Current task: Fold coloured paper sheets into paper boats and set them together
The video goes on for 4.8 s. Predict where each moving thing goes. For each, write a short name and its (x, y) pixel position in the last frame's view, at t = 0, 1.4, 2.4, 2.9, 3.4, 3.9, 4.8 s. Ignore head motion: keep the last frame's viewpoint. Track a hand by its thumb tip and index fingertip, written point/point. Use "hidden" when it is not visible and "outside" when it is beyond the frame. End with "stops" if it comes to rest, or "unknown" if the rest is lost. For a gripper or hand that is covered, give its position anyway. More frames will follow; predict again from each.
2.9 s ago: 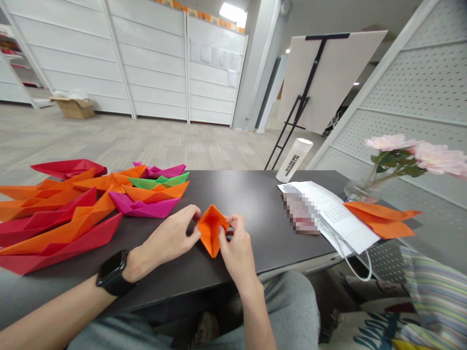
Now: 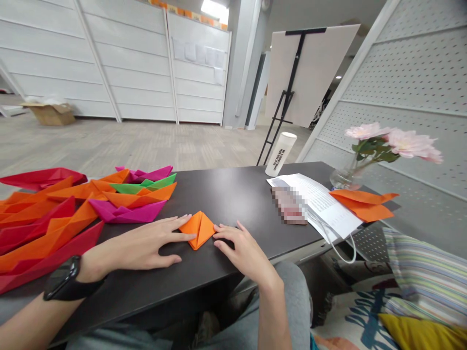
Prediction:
orange paper boat: (198, 229) (198, 237) (199, 247) (199, 245) (199, 235) (203, 227) (207, 212)
left hand: (176, 257)/(195, 238) (190, 227)/(185, 210) (190, 229)/(189, 224) (191, 226)/(188, 219) (187, 218)/(190, 219) (190, 220)/(192, 214) (184, 211)/(171, 207)
right hand: (216, 243)/(209, 239) (210, 229)/(204, 230) (216, 230)/(211, 238) (218, 227)/(212, 234) (221, 221)/(216, 223) (222, 218)/(221, 221) (232, 213)/(240, 215)

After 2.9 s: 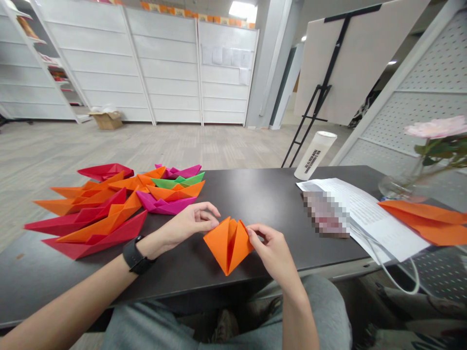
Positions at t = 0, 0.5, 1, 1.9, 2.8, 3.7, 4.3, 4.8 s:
orange paper boat: (229, 244) (229, 234) (232, 226) (236, 212) (234, 212) (234, 213) (235, 213) (234, 217)
left hand: (222, 224)/(218, 217) (218, 216)/(220, 217) (221, 218)/(222, 212) (215, 209)/(203, 204) (218, 216)/(205, 214) (219, 217)/(219, 211) (223, 218)/(221, 211) (225, 223)/(225, 221)
right hand: (247, 229)/(240, 235) (250, 223)/(244, 225) (251, 220)/(249, 223) (262, 215)/(270, 219) (255, 217)/(259, 214) (253, 219)/(255, 216) (253, 217)/(252, 214) (231, 222)/(231, 217)

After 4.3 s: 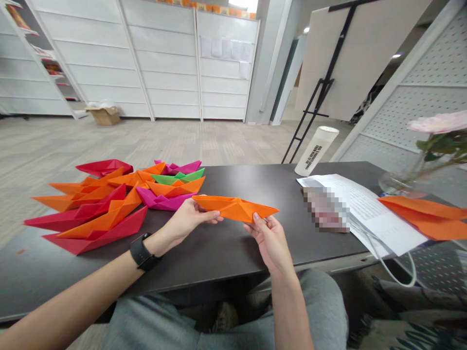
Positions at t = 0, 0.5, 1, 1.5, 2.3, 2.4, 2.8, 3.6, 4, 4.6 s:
orange paper boat: (236, 209) (232, 213) (229, 207) (233, 210) (234, 206) (234, 206) (241, 199) (251, 170) (245, 169) (244, 170)
left hand: (224, 213)/(221, 207) (226, 218)/(225, 216) (225, 209)/(222, 208) (221, 207)/(219, 206) (214, 196)/(215, 204) (212, 194)/(215, 203) (220, 207)/(216, 200) (222, 217)/(216, 205) (222, 217)/(217, 206) (220, 215)/(217, 214)
right hand: (254, 213)/(253, 209) (232, 217)/(232, 212) (241, 214)/(237, 210) (239, 224)/(242, 211) (256, 209)/(249, 213) (255, 209)/(247, 213) (258, 195)/(259, 191) (268, 173)/(267, 157) (252, 175)/(251, 165) (262, 173)/(255, 170)

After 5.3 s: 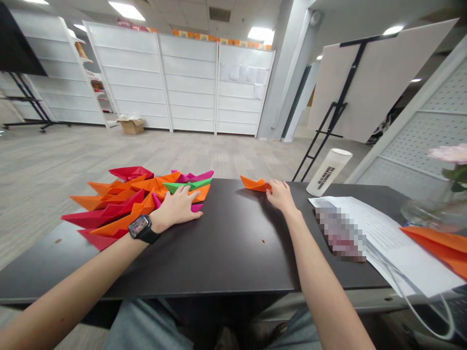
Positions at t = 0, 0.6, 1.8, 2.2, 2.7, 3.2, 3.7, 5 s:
orange paper boat: (256, 185) (258, 186) (250, 186) (248, 186) (242, 187) stops
magenta paper boat: (179, 205) (166, 207) (170, 213) (170, 212) (155, 206) (152, 201) (173, 212) (197, 212)
orange paper boat: (198, 193) (187, 195) (181, 196) (184, 195) (185, 198) (177, 197) hidden hidden
green paper boat: (187, 185) (176, 184) stops
red paper boat: (102, 239) (80, 249) (75, 249) (63, 247) stops
orange paper boat: (128, 221) (110, 224) hidden hidden hidden hidden hidden (100, 222)
red paper boat: (104, 214) (85, 215) (82, 218) (70, 216) stops
left hand: (201, 213)/(199, 193) (187, 212)/(185, 194) (175, 210)/(176, 209) (175, 213)/(183, 207) (151, 203)/(157, 189) (140, 191)/(147, 179) (185, 187)/(185, 183) (186, 191)/(193, 184)
right hand: (270, 190)/(264, 185) (272, 192)/(267, 187) (262, 191)/(257, 188) (260, 187)/(259, 180) (203, 213)/(195, 200) (179, 205)/(172, 198) (185, 204)/(186, 197) (196, 203)/(196, 204)

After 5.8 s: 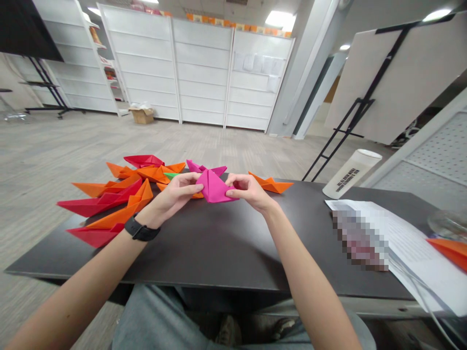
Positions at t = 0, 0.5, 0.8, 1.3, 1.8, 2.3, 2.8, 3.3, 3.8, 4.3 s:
magenta paper boat: (215, 188) (213, 184) (214, 176) (217, 171) (216, 173) (225, 194) (222, 190) (225, 179) (226, 179) (222, 189)
left hand: (207, 187)/(207, 185) (204, 178)/(198, 182) (210, 191)/(206, 190) (209, 191)/(204, 184) (203, 190)/(195, 188) (201, 203)/(209, 189) (195, 195)/(205, 180) (199, 174)/(192, 162) (214, 185)/(200, 179) (200, 180)/(190, 168)
right hand: (226, 192)/(226, 191) (227, 178)/(224, 177) (225, 178)/(215, 175) (224, 185)/(221, 182) (230, 177)/(229, 181) (236, 166)/(235, 172) (232, 166)/(232, 172) (250, 157)/(247, 164) (240, 161)/(240, 167) (249, 158)/(249, 164)

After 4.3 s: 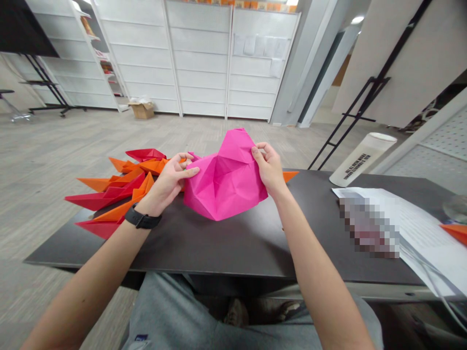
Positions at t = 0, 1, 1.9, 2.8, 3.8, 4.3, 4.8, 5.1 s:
magenta paper boat: (225, 179) (232, 198) (249, 208) (234, 241) (220, 253) (214, 259) (226, 265) (233, 268)
left hand: (202, 171)/(190, 159) (191, 166)/(195, 156) (213, 197)/(202, 195) (228, 301)/(242, 250) unknown
right hand: (251, 146)/(252, 152) (265, 156)/(259, 152) (272, 168)/(275, 171) (238, 236)/(239, 213) (277, 212)/(276, 201) (276, 224)/(263, 208) (251, 251)/(242, 230) (257, 254)/(248, 233)

